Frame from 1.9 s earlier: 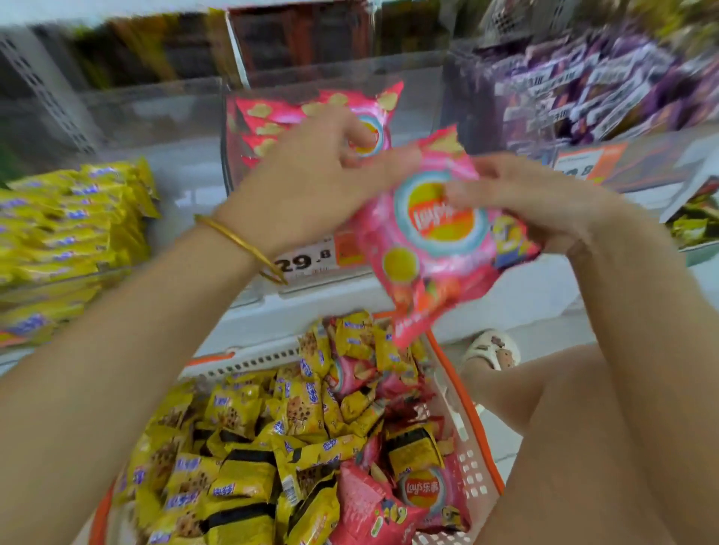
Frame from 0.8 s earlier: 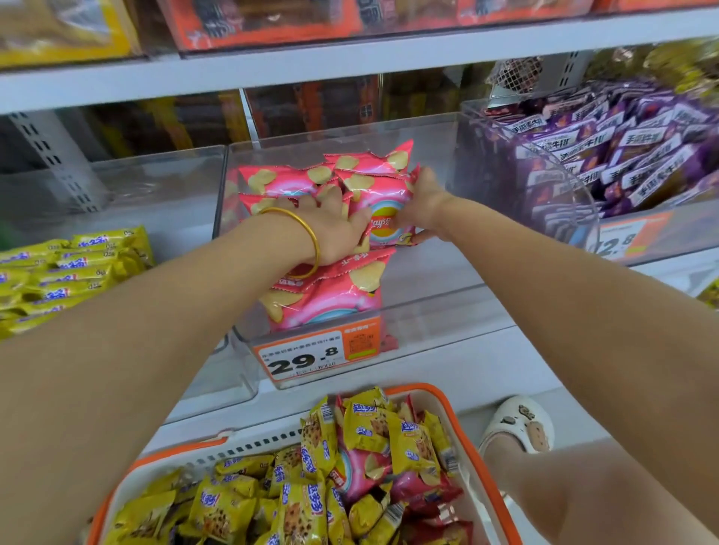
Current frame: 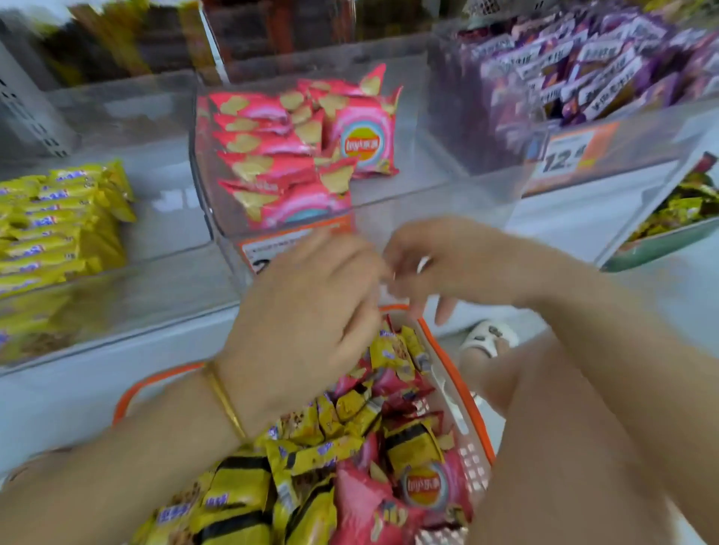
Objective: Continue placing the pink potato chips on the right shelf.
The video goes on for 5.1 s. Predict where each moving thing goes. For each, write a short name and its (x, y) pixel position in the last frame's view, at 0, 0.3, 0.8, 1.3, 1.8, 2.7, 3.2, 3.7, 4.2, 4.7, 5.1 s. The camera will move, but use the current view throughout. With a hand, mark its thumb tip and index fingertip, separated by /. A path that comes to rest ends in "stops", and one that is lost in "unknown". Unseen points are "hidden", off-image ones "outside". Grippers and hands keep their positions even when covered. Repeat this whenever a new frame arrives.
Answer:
pink Lay's chip bag: (427, 488) (427, 488) (427, 488) (433, 453) (400, 384) (382, 163) (367, 162) (365, 148) stops
pink Lay's chip bag: (371, 511) (371, 511) (371, 511) (371, 511) (371, 511) (371, 511) (371, 511) (371, 511) outside (392, 427) (368, 391)
left hand: (367, 282)/(370, 275) (358, 367)/(360, 374) (380, 390)/(387, 394) (382, 388)/(387, 380) (402, 348)/(376, 342) (350, 134)/(311, 114) (339, 135)/(310, 107) (356, 289)/(365, 272) (344, 396)/(354, 392) (418, 489)/(392, 392) (345, 324)/(341, 317)
right hand: (387, 287)/(384, 284) (413, 421)/(434, 413) (441, 448)/(433, 430) (420, 420)/(442, 405) (404, 339)/(398, 317) (381, 155)/(397, 140) (383, 173)/(387, 159) (390, 320)/(375, 310) (362, 530)/(392, 491) (384, 377)/(406, 405) (395, 278)/(390, 333)

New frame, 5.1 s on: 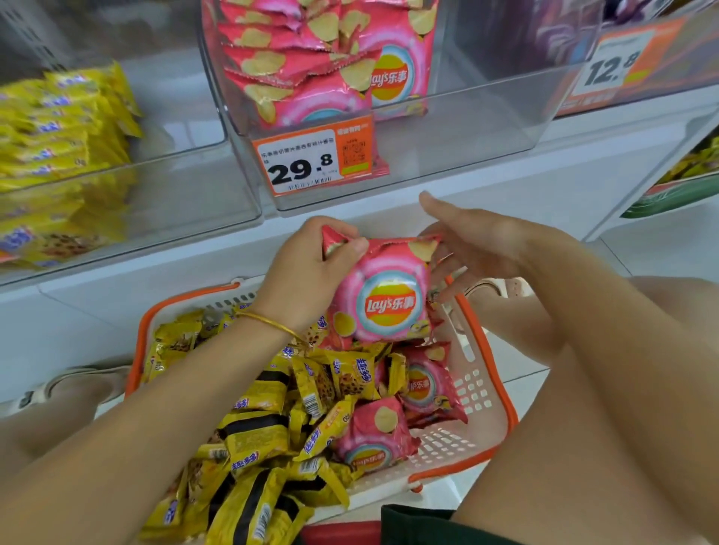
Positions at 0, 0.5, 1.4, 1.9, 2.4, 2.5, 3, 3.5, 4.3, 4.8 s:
pink Lay's chip bag: (385, 294) (465, 143) (404, 66) (408, 85) (416, 54) stops
pink Lay's chip bag: (411, 313) (411, 313) (411, 313) (411, 313) (411, 313) (411, 313) (411, 313) (402, 294) (411, 275) outside
left hand: (361, 237)/(357, 231) (374, 31)/(347, 40) (377, 58)/(344, 32) (374, 52)/(342, 52) (371, 202)/(378, 196) (361, 246)/(368, 245) (357, 271)/(370, 263) (370, 275)/(381, 260) (397, 265)/(388, 226) outside
right hand: (414, 196)/(404, 255) (483, 107)/(445, 122) (407, 73)/(411, 54) (429, 70)/(441, 54) (405, 222)/(395, 212) (418, 271)/(415, 274) (416, 295)/(403, 277) (408, 305)/(424, 306) (450, 259)/(433, 234) outside

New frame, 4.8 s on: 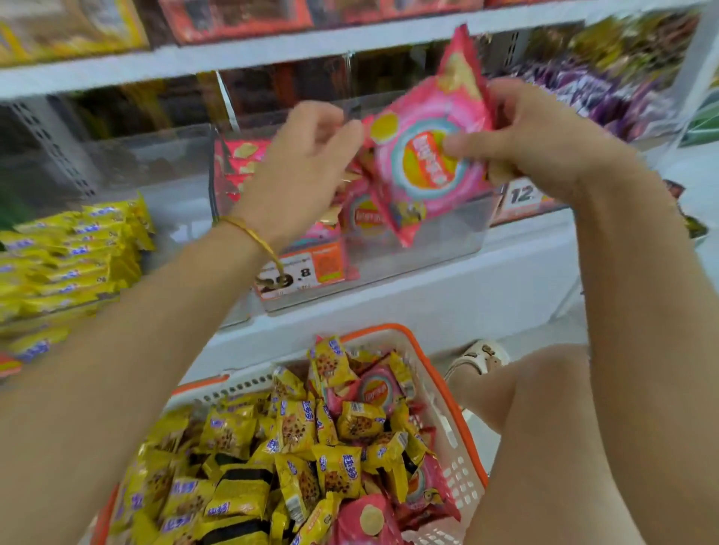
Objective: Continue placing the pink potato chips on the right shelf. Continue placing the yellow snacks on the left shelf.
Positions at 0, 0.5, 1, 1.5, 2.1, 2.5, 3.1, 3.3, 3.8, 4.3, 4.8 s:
pink Lay's chip bag: (429, 152) (405, 199) (392, 226) stops
yellow cookie packet: (330, 362) (330, 362) (330, 362) (330, 362) (330, 362) (307, 362) (97, 336) (92, 226) (170, 211) (165, 213) (176, 221)
left hand: (356, 121)/(352, 117) (306, 151)/(319, 128) (370, 179)/(346, 192) (357, 188)/(349, 167) (262, 364)/(277, 362) (242, 383)/(259, 381) (114, 313)/(100, 293) (36, 263)/(48, 247) (76, 287)/(100, 293) (74, 285)/(92, 279) (136, 356)/(149, 343)
right hand: (436, 145)/(441, 121) (401, 195)/(390, 159) (405, 156)/(411, 163) (382, 164)/(414, 138) (339, 350)/(338, 343) (320, 375)/(331, 362) (118, 335)/(128, 311) (105, 227)/(122, 203) (195, 198)/(184, 183) (186, 187)/(171, 176) (183, 339)/(152, 348)

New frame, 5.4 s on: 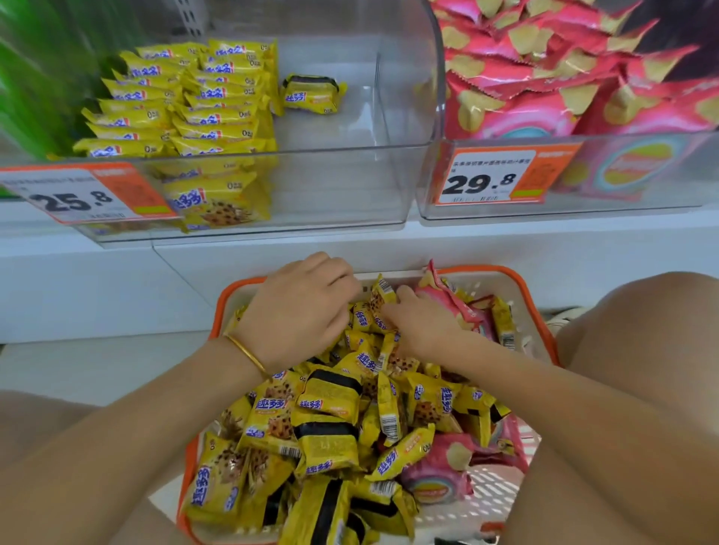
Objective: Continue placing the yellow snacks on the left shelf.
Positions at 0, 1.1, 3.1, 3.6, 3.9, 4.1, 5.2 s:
yellow cookie packet: (399, 354) (299, 8) hidden hidden hidden (300, 67) (300, 67)
left hand: (343, 299)/(345, 300) (237, 69)/(235, 68) (236, 102)/(247, 120) (223, 93)/(241, 111) (230, 86)/(241, 106) (213, 72)/(231, 64) (366, 286)/(354, 283)
right hand: (405, 340)/(391, 322) (273, 15)/outside unknown

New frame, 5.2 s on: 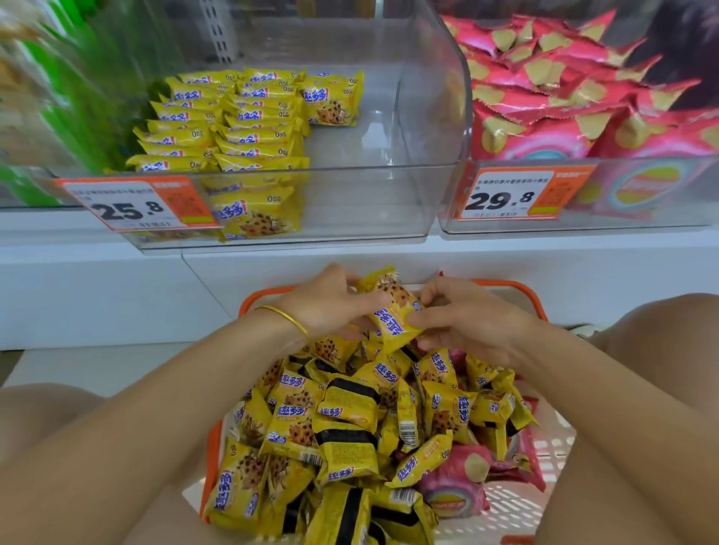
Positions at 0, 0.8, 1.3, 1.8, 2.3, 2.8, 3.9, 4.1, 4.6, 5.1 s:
yellow cookie packet: (390, 309) (338, 125) (329, 115) (329, 105) stops
yellow cookie packet: (436, 370) (436, 370) (436, 370) (436, 370) (427, 372) (404, 292) (332, 124) (328, 110) stops
yellow cookie packet: (447, 410) (447, 410) (447, 410) (447, 410) (447, 410) (447, 410) (447, 410) (447, 410) (447, 410) (432, 336)
left hand: (390, 295)/(377, 292) (282, 133)/(284, 149) (269, 137)/(289, 141) (311, 163)/(323, 151) (376, 305)/(370, 311) (409, 289)/(410, 242) (303, 145)/(279, 175) (295, 143)/(282, 156) (386, 304)/(377, 304) (432, 331)/(436, 289)
right hand: (403, 320)/(419, 306) (337, 125)/(344, 105) (340, 114)/(353, 70) (353, 115)/(351, 81) (442, 367)/(440, 362) (410, 304)/(409, 279) (343, 108)/(335, 69) (348, 84)/(332, 46) (436, 387)/(437, 368) (438, 340)/(433, 313)

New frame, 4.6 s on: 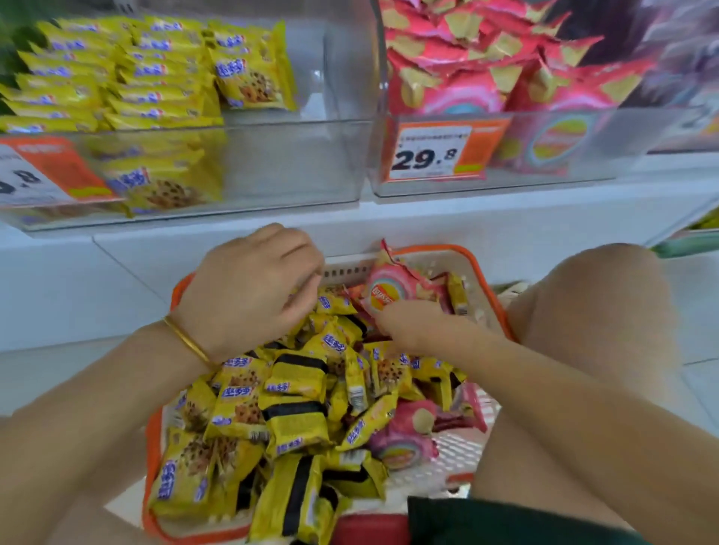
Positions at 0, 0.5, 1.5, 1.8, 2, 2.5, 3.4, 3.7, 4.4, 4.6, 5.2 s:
yellow cookie packet: (390, 369) (372, 301) (254, 91) (252, 93) (251, 87) stops
yellow cookie packet: (356, 380) (356, 380) (356, 380) (356, 380) (356, 380) (356, 380) (331, 303) (330, 280) (217, 44) (216, 37) (262, 102)
left hand: (316, 272)/(311, 273) (367, 295)/(370, 254) (190, 94)/(176, 136) (186, 91)/(176, 126) (174, 82)/(174, 105) (309, 284)/(306, 288) (320, 272)/(315, 259) (332, 290)/(322, 272) (182, 30)/outside (158, 17)/outside (158, 69)/(168, 60)
right hand: (383, 352)/(383, 334) (375, 305)/(370, 278) (267, 69)/(249, 39) (271, 74)/(254, 33) (263, 52)/(243, 15) (331, 347)/(353, 339) (340, 283)/(317, 260) (340, 264)/(329, 279) (204, 46)/outside (202, 48)/outside (273, 94)/(278, 46)

